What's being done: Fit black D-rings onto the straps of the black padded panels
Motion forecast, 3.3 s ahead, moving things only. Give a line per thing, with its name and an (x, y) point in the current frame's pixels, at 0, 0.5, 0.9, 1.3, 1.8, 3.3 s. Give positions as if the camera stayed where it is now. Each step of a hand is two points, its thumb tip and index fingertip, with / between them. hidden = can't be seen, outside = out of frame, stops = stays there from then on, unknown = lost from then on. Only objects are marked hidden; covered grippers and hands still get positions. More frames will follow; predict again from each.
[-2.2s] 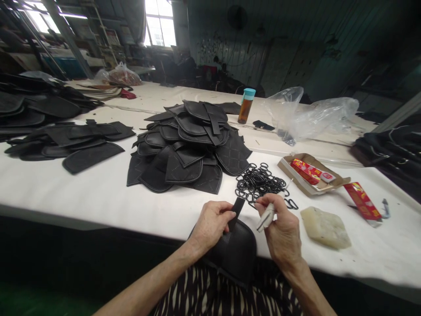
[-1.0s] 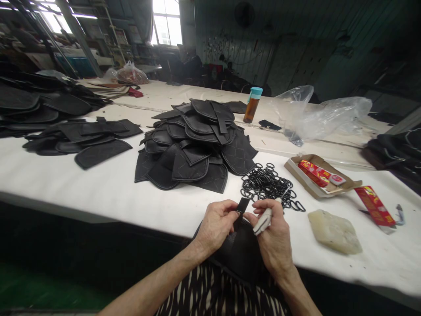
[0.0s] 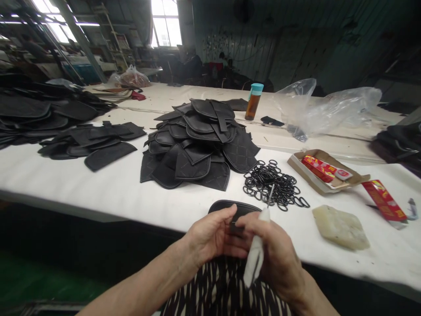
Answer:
white-handled awl tool: (257, 246) (265, 266) (260, 254) (261, 253) (258, 251) (281, 225)
black padded panel with strap: (236, 219) (237, 222) (237, 228) (236, 230) (236, 228) (245, 215)
left hand: (236, 206)/(245, 227) (243, 222)/(249, 235) (230, 227)/(247, 238) (245, 237)/(251, 249) (242, 234)/(250, 253) (245, 216)/(251, 228)
right hand: (248, 233)/(240, 234) (251, 249)/(251, 244) (246, 242)/(253, 241) (249, 241)/(256, 240) (247, 241)/(252, 242) (264, 210)/(269, 210)

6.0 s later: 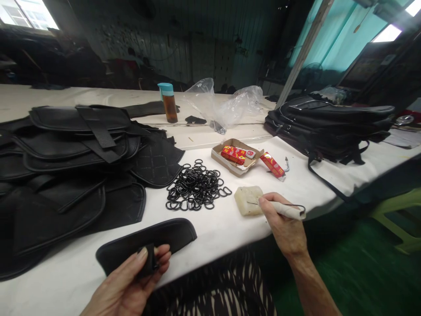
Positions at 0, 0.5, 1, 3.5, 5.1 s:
white-handled awl tool: (283, 209) (271, 245) (212, 274) hidden hidden
black padded panel with strap: (146, 244) (166, 243) (169, 241) outside outside
black padded panel with strap: (59, 191) (59, 191) (59, 191) (59, 191) (48, 230)
black quilted padded panel: (56, 219) (56, 219) (56, 219) (56, 219) (90, 253)
black padded panel with strap: (13, 241) (13, 241) (13, 241) (13, 241) outside
black D-ring: (151, 269) (149, 282) (147, 285) hidden hidden
left hand: (150, 255)/(155, 253) (148, 260)/(156, 258) (146, 260)/(157, 258) outside (84, 277)/(96, 249)
right hand: (261, 199)/(263, 209) (249, 239)/(246, 237) (178, 265)/(182, 268) unknown

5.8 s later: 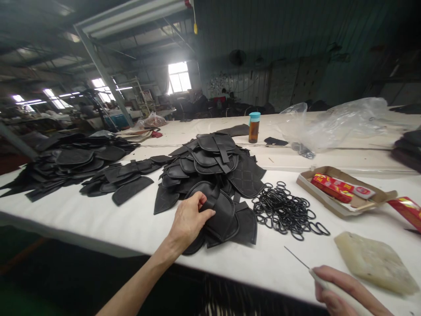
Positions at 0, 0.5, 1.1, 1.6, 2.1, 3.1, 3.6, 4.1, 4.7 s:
white-handled awl tool: hidden (313, 270) (303, 275) (286, 240) (263, 222) (266, 246) (277, 254) (282, 248) (283, 309)
black padded panel with strap: (212, 209) (257, 254) (276, 273) (272, 272) (265, 268) (252, 272) (255, 274) (260, 273) (257, 255)
black D-ring: hidden hidden hidden hidden hidden (252, 229) (255, 238) (255, 238) hidden
left hand: (211, 210)/(206, 209) (252, 265)/(248, 266) (272, 252)/(272, 244) (259, 241)/(261, 249) (254, 237)/(256, 248) (256, 237)/(260, 243) (259, 243)/(258, 236) (258, 242)/(257, 236) (254, 247)/(266, 266)

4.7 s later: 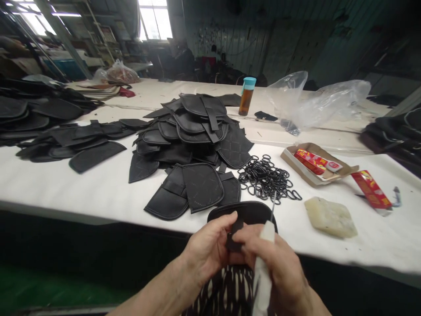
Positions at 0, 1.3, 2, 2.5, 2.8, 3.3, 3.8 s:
white-handled awl tool: (264, 263) (262, 232) (272, 217) (272, 206) stops
black padded panel with strap: (242, 219) (233, 216) (235, 213) (236, 208) (236, 208) stops
left hand: (237, 212)/(247, 228) (250, 222)/(263, 223) (239, 215)/(252, 228) (239, 213)/(240, 224) (239, 213)/(242, 222) (240, 214)/(244, 225) (241, 214)/(245, 224)
right hand: (250, 246)/(240, 249) (252, 222)/(255, 214) (256, 209)/(263, 204) (253, 199)/(261, 199) stops

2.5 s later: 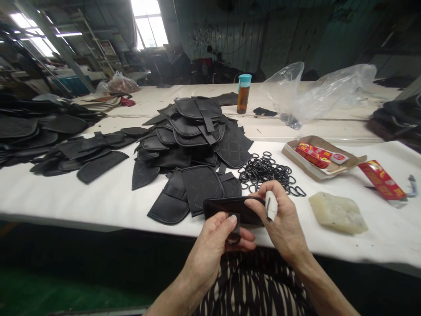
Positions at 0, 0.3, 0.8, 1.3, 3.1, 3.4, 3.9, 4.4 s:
white-handled awl tool: (271, 205) (270, 205) (269, 204) (269, 203) outside outside (416, 234) hidden
black padded panel with strap: (234, 210) (234, 209) (236, 209) (236, 207) (230, 199) (231, 199) (233, 198) (235, 204)
black D-ring: (233, 241) (233, 240) (235, 240) (235, 239) (228, 222) (230, 222) (235, 219) (237, 226)
left hand: (237, 214)/(240, 225) (238, 215)/(242, 223) (239, 215)/(244, 226) (240, 215)/(245, 225) (230, 208)/(234, 208) (233, 211)/(236, 209) (233, 209)/(239, 207) (237, 211)/(241, 212)
right hand: (251, 200)/(260, 198) (252, 200)/(260, 198) (251, 199)/(258, 197) (252, 198)/(260, 196) (394, 223)/(388, 232) (377, 211)/(379, 227) (370, 206)/(370, 222) unknown

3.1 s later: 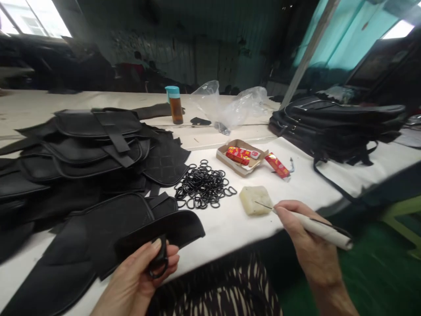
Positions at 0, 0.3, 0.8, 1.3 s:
white-handled awl tool: (312, 226) (299, 215) (292, 210) hidden
black D-ring: (157, 269) (159, 268) (165, 260) (163, 271)
right hand: (278, 208)/(280, 214) (272, 200)/(276, 212) (269, 197)/(273, 209) unknown

